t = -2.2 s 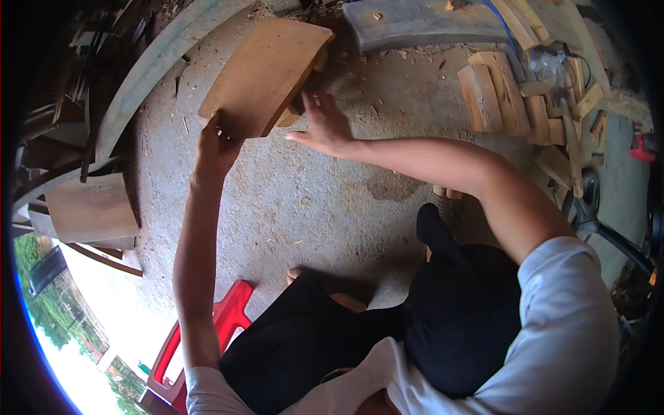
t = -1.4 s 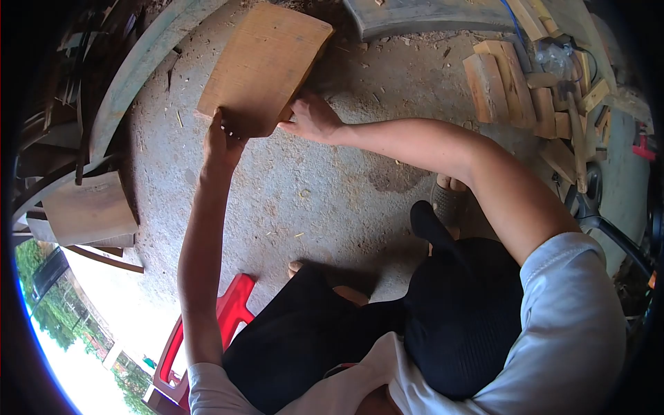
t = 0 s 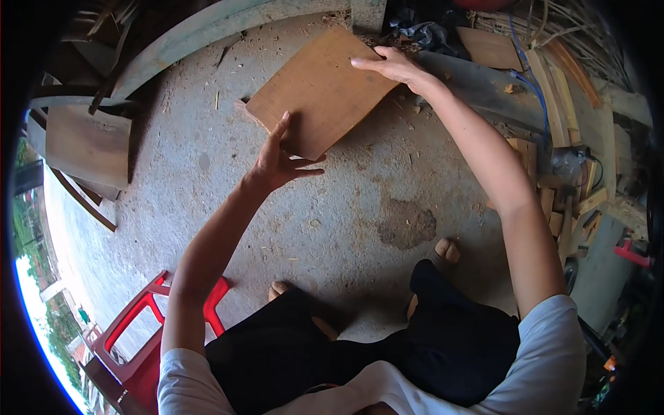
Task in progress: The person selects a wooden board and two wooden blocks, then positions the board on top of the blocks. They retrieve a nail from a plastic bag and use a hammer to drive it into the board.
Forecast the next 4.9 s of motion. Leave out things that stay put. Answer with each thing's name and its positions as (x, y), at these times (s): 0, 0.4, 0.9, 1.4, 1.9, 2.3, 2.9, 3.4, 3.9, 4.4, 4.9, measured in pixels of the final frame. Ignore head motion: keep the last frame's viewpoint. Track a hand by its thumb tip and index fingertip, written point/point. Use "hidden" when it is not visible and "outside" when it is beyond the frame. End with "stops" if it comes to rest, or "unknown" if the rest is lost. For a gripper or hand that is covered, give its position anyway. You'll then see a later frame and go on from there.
wide brown wooden board: (324, 91) (324, 94) (311, 107) (253, 83) (191, 137) (189, 148) (183, 158) (191, 163) (246, 157) (269, 145) (268, 149)
yellow wooden block with a dark side: (311, 118) (311, 118) (311, 118) (311, 118) (311, 118) (300, 103) (242, 179) (242, 179) (242, 179) hidden hidden
yellow wooden block: (359, 94) (359, 94) (359, 94) (359, 94) (374, 99) (350, 113) (350, 113) (301, 135) (310, 171) hidden hidden
left hand: (291, 115)/(302, 129) (289, 112)/(299, 126) (266, 118)/(282, 126) (182, 116)/(209, 106) (145, 183)/(163, 172) (141, 186)/(161, 176) (144, 197)/(159, 186) (145, 201)/(161, 188) (190, 176)/(209, 170) (222, 168)/(223, 164) (225, 172)/(226, 171)
right hand: (353, 59)/(369, 52) (357, 66)/(362, 63) (351, 84)/(357, 84) (346, 64)/(337, 50) (354, 126)/(383, 99) (287, 137)/(293, 98) (273, 166)/(286, 127) (305, 152)/(319, 119) (286, 118)/(292, 101) (313, 118)/(330, 93) (306, 122)/(321, 101)

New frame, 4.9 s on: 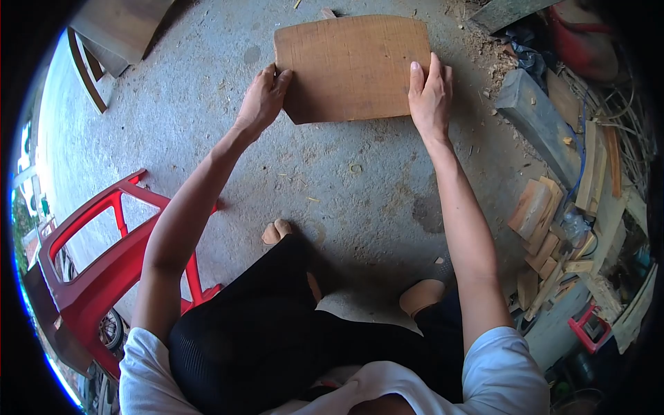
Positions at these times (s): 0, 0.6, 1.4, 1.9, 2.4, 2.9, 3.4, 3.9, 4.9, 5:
wide brown wooden board: (353, 68) (349, 68) (358, 70) (350, 68) (340, 63) (336, 66) (364, 70) (361, 71) (343, 65) (349, 67)
yellow wooden block: hidden hidden hidden hidden (444, 122) (455, 90) (442, 76) (436, 72) (432, 79) (433, 77)
left hand: (287, 71)/(282, 72) (291, 75)/(285, 71) (284, 92)/(291, 92) (331, 129)/(317, 111) (315, 113)/(296, 98) (292, 131)/(278, 104) (376, 11)/(368, 5) (386, 9)/(368, 22) (382, 7)/(359, 12) (384, 8)/(363, 15)
right hand: (412, 64)/(432, 54) (412, 64)/(431, 52) (445, 63)/(431, 63) (407, 123)/(435, 110) (391, 116)/(428, 102) (394, 125)/(438, 102) (391, 115)/(428, 90) (403, 109)/(426, 87) (403, 113)/(421, 99) (403, 108)/(423, 91)

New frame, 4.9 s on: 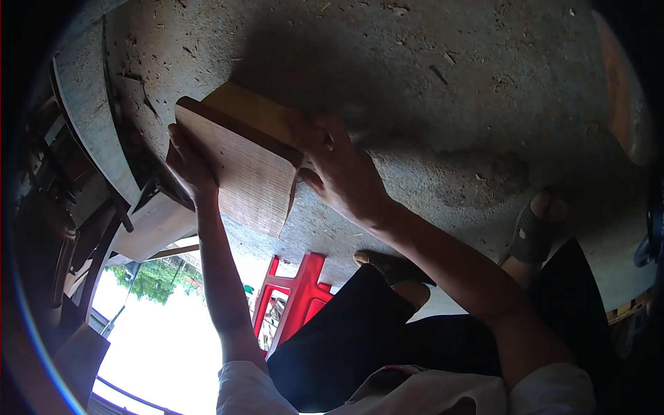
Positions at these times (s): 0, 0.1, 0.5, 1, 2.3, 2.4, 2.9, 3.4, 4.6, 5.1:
wide brown wooden board: (241, 166) (243, 164) (251, 161) (245, 178) (241, 203) (242, 203) (245, 213) (246, 209) (242, 203) (242, 203)
yellow wooden block with a dark side: hidden hidden hidden hidden (242, 194) (242, 194) (244, 199) (244, 197) (246, 193) (249, 206)
left hand: (172, 129)/(188, 123) (171, 130)/(190, 123) (176, 127)/(186, 119) (165, 148)/(158, 135) (289, 210)/(252, 206) (287, 208)/(251, 205) (282, 206)/(249, 206) (281, 204)/(249, 204) (287, 210)/(255, 202) (290, 215)/(235, 206)
right hand: (301, 161)/(292, 124) (294, 157)/(280, 116) (301, 160)/(273, 113) (253, 143)/(223, 122) (221, 213)/(201, 192) (217, 212)/(198, 192) (207, 210)/(209, 191) (206, 208)/(209, 186) (204, 206)/(196, 185) (205, 204)/(196, 185)

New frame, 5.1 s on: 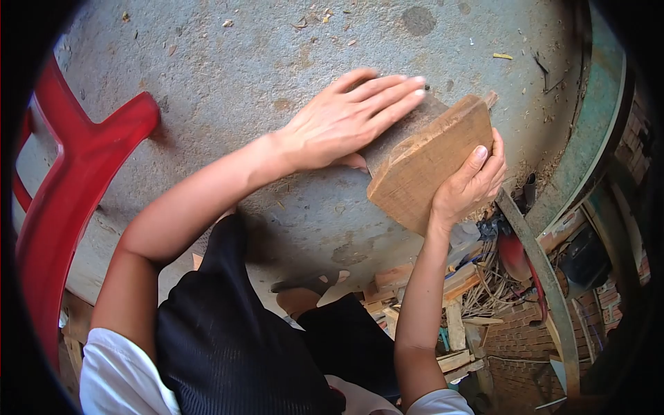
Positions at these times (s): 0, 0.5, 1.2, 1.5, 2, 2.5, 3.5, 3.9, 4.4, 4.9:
wide brown wooden board: (431, 163) (429, 165) (437, 171) (442, 176) (433, 170) (429, 172) (424, 169) (423, 170) (423, 166) (422, 162)
yellow wooden block with a dark side: (407, 127) (393, 147) (414, 122) (428, 82) (416, 126) (400, 135) (393, 148) (392, 149) (406, 127) (421, 114)
left hand: (352, 163)/(422, 95) (357, 167)/(454, 108) (402, 112)/(442, 111) (384, 98)/(416, 57) (376, 172)/(401, 137) (360, 156)/(441, 99) (368, 172)/(448, 105) (369, 166)/(446, 105) (372, 138)/(412, 107) (401, 144)/(429, 107)
right hand: (483, 146)/(494, 131) (487, 141)/(490, 130) (513, 121)/(489, 124) (518, 125)/(491, 126) (507, 116)/(481, 126) (500, 114)/(478, 115) (497, 115)/(472, 122) (497, 114)/(470, 123) (499, 114)/(474, 131) (499, 113)/(473, 133)

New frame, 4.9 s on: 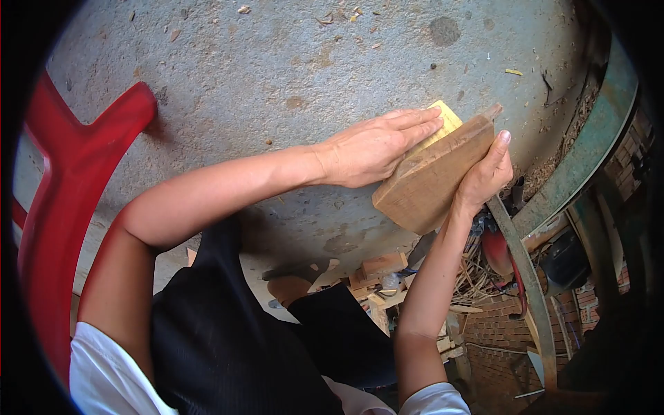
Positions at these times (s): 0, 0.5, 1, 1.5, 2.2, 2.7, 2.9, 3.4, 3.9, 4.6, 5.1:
wide brown wooden board: (433, 174) (433, 176) (431, 178) (429, 180) (447, 205) (438, 182) (438, 182) (438, 182) (435, 181) (434, 181) (429, 169)
yellow wooden block with a dark side: (434, 124) (421, 143) (405, 156) (397, 161) hidden hidden hidden hidden hidden hidden hidden
yellow wooden block: hidden hidden hidden hidden hidden hidden hidden (445, 197) (445, 197) (439, 188) (432, 167)
left hand: (411, 152)/(442, 119) (385, 151)/(451, 113) (367, 169)/(457, 122) (373, 169)/(458, 122) (378, 169)/(406, 117) (457, 177)/(486, 111) (464, 224)/(505, 227) (449, 220)/(471, 212) (457, 217)/(477, 202) (457, 217)/(476, 202) (494, 204)/(496, 178)
right hand: (507, 133)/(479, 145) (507, 133)/(479, 145) (505, 133)/(478, 143) (504, 132)/(481, 138) (495, 234)/(495, 221) (449, 230)/(457, 219) (425, 255)/(432, 247) (384, 244)/(382, 239) (408, 225)/(409, 217) (462, 189)/(477, 177) (474, 173)/(480, 152)

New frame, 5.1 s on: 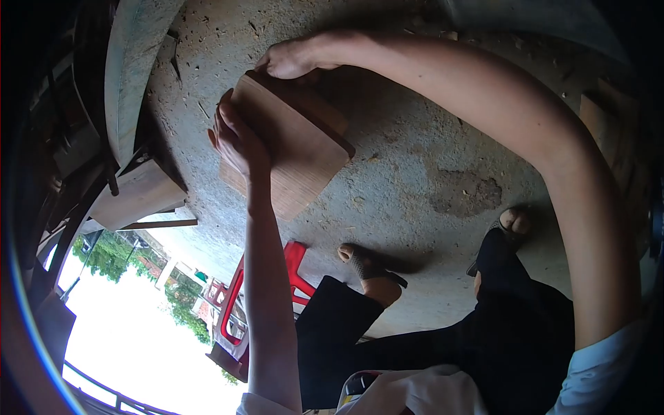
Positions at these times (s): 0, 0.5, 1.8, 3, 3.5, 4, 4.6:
wide brown wooden board: (288, 143) (287, 141) (280, 143) (283, 143) (285, 143) (287, 144) (260, 173)
left hand: (224, 108)/(227, 92) (224, 101)/(234, 99) (222, 102)/(229, 96) (223, 103)/(234, 100) (223, 100)/(232, 99) (226, 100)/(227, 90) (224, 115)/(197, 107)
right hand: (264, 76)/(251, 76) (352, 129)/(324, 99) (341, 141)/(336, 104) (345, 145)/(335, 113) (346, 143)/(342, 113) (382, 146)/(370, 122) (327, 172)/(315, 154)

